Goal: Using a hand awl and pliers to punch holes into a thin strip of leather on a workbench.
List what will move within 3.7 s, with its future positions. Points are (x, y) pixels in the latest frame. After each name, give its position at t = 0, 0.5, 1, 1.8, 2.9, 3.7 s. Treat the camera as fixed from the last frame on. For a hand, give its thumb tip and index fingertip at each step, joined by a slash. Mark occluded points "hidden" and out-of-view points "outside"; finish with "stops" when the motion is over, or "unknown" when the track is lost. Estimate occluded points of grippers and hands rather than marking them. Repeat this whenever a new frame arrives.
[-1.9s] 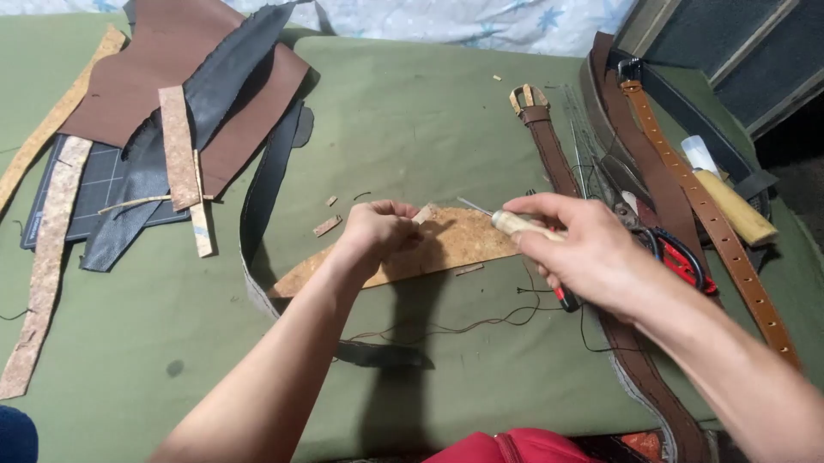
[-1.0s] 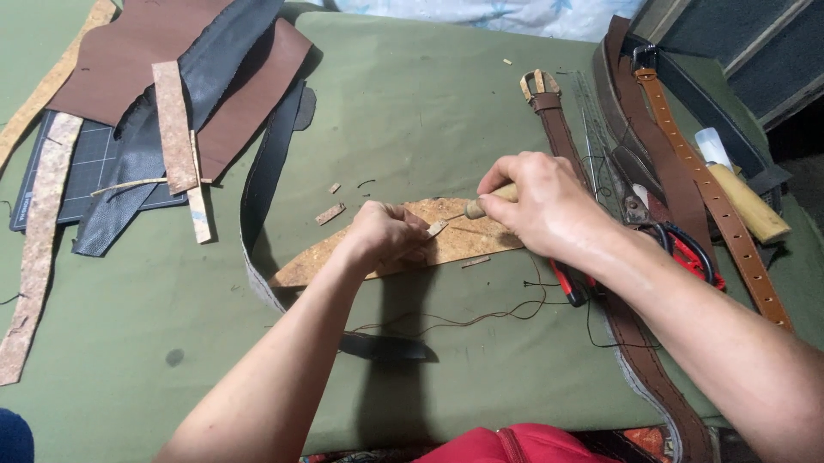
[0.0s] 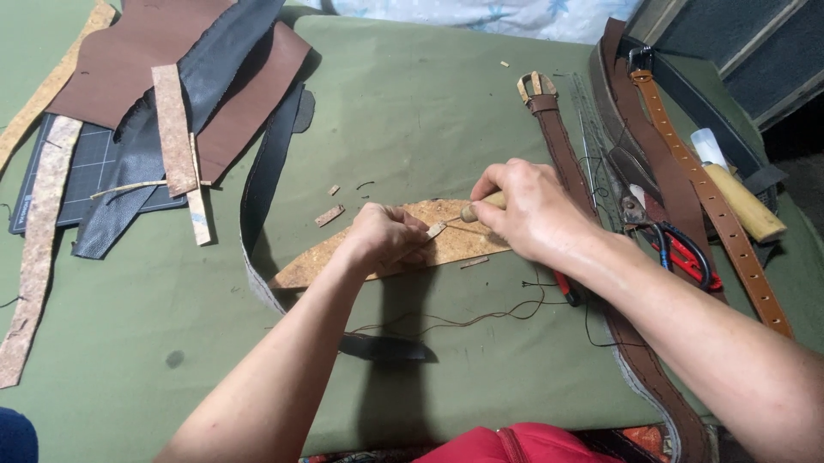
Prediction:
wooden-handled awl: (476, 210) (471, 213) (467, 211) (448, 208) (427, 178) (444, 181)
red-handled pliers: (564, 283) (564, 283) (564, 283) (564, 283) (564, 283) (567, 227)
left hand: (425, 241)/(432, 236) (426, 241)/(430, 234) (426, 240)/(431, 233) (424, 245)/(430, 240) (437, 189)/(431, 178) (453, 190)/(444, 184)
right hand: (482, 212)/(480, 209) (481, 212)/(475, 210) (471, 218)/(469, 219) (443, 200)/(448, 208) (410, 187)/(432, 124) (551, 251)/(588, 238)

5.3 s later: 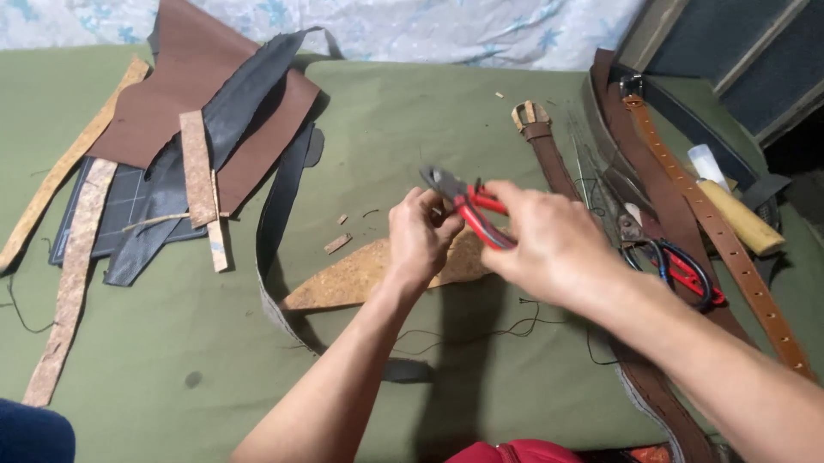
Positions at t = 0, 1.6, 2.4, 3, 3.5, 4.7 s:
wooden-handled awl: (442, 213) (448, 205) (445, 199) (442, 203) (472, 226) (470, 223)
thin tan leather strip: (429, 257) (429, 257) (429, 257) (429, 257) (433, 252) (421, 169)
red-handled pliers: (474, 206) (480, 200) (525, 142) (569, 235) hidden (574, 251)
left hand: (460, 217)/(448, 218) (452, 217)/(445, 223) (449, 216)/(441, 212) (452, 218)/(448, 208) (440, 233)/(440, 214) (421, 174)/(429, 175)
right hand: (484, 247)/(490, 198) (491, 230)/(492, 188) (501, 204)/(524, 168) (546, 242)/(567, 202) (476, 229)/(463, 218) (471, 249)/(475, 235)

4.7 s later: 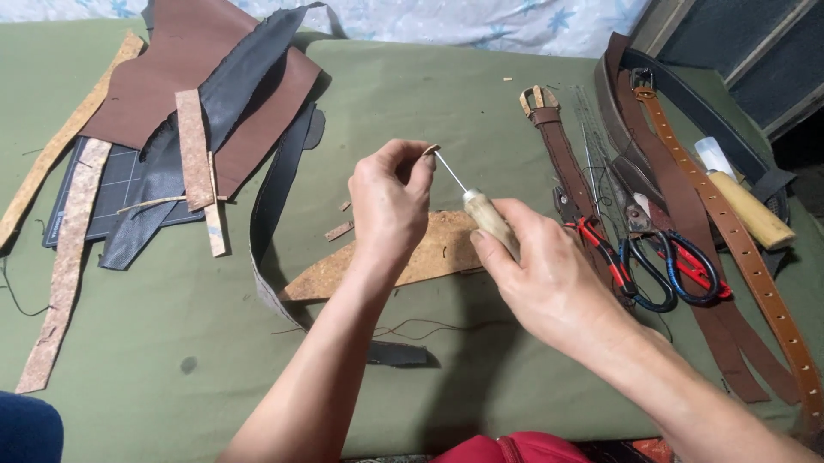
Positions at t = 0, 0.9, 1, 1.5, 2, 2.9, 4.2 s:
wooden-handled awl: (479, 208) (476, 209) (472, 211) (462, 224) (472, 214) (466, 233) (479, 209)
thin tan leather strip: (429, 152) (431, 233) (434, 236) (438, 248) (439, 253) (433, 265) (443, 252)
left hand: (429, 157)/(437, 158) (443, 136)/(457, 133) (440, 145)/(457, 141) (429, 167)/(446, 162) (432, 165)/(446, 165) (424, 184)/(439, 182) (428, 170)/(452, 157)
right hand: (480, 236)/(483, 222) (465, 226)/(468, 253) (467, 222)/(442, 237) (459, 237)/(451, 257) (477, 207)/(479, 236) (471, 229)/(455, 261) (496, 205)/(486, 222)

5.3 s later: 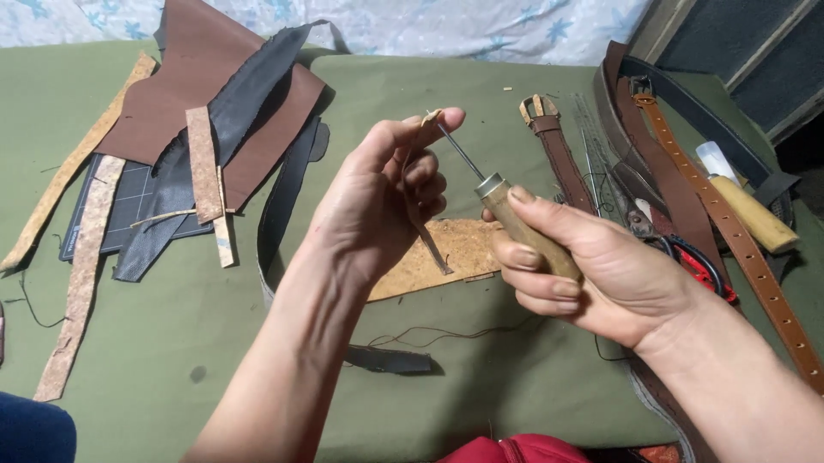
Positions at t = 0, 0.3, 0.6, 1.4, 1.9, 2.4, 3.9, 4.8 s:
wooden-handled awl: (501, 199) (491, 208) (494, 213) (470, 226) (478, 241) (471, 248) (495, 223) (487, 241)
thin tan leather strip: (415, 213) (413, 226) (424, 233) (453, 178) (455, 207) (459, 213) (449, 227) (447, 279)
left hand: (422, 123)/(456, 120) (426, 127)/(448, 126) (440, 133)/(462, 129) (432, 148)/(468, 166) (443, 195)/(461, 200) (443, 201)/(466, 206) (429, 157)/(465, 178) (446, 174)/(466, 168)
right hand: (512, 195)/(504, 227) (503, 203)/(474, 231) (513, 211)/(491, 229) (465, 236)/(477, 276) (480, 232)/(471, 259) (472, 245)/(474, 286) (508, 214)/(502, 246) (488, 233)/(483, 274)

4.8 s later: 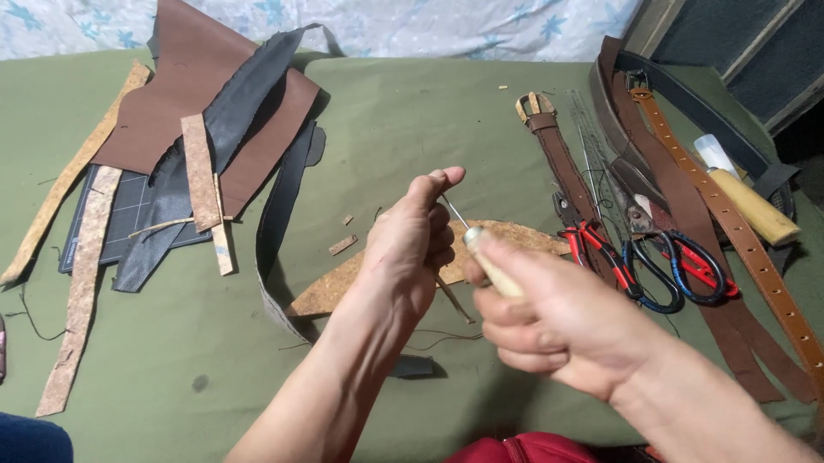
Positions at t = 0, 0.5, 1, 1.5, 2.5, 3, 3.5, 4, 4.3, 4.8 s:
wooden-handled awl: (482, 246) (486, 250) (477, 242) (475, 261) (470, 271) (473, 264) (473, 255) (482, 248) (477, 257) (475, 269)
thin tan leather strip: (443, 284) (452, 284) (451, 277) (452, 293) (446, 306) (449, 301) (417, 293) (422, 284) (421, 281) (418, 291)
left hand: (439, 179)/(459, 172) (444, 185)/(465, 172) (440, 179)/(457, 172) (439, 204)/(453, 203) (432, 221)/(447, 216) (436, 209)/(451, 206) (414, 208)/(443, 190) (410, 196)/(442, 188) (414, 203)/(433, 199) (411, 214)/(441, 194)
right hand: (482, 237)/(478, 279) (477, 249)/(493, 288) (469, 244)/(476, 275) (461, 262)/(472, 291) (457, 278)/(470, 296) (461, 271)/(476, 294) (470, 238)/(468, 292) (473, 254)/(469, 266) (476, 259)/(465, 285) (479, 253)/(464, 297)

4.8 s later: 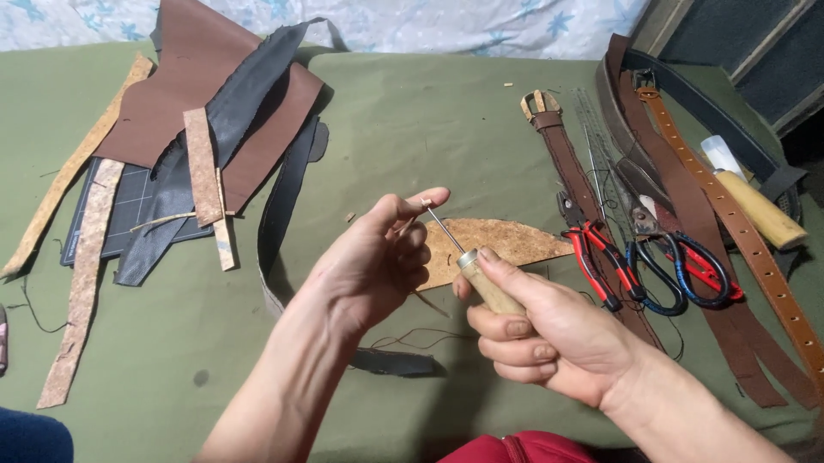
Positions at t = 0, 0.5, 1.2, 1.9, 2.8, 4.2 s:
wooden-handled awl: (476, 270) (482, 252) (467, 258) (449, 254) (441, 257) (436, 259)
thin tan leather strip: (418, 292) (427, 284) (442, 275) (435, 289) (430, 296) hidden
left hand: (412, 214)/(443, 194) (434, 184)/(462, 182) (438, 223)/(460, 233) (428, 224)/(445, 242) (418, 227)/(447, 252) (418, 232)/(451, 261)
right hand: (481, 255)/(464, 299) (472, 258)/(481, 269) (463, 244)/(470, 272) (447, 243)/(452, 261) (438, 247)/(447, 260) (435, 275)/(445, 285)

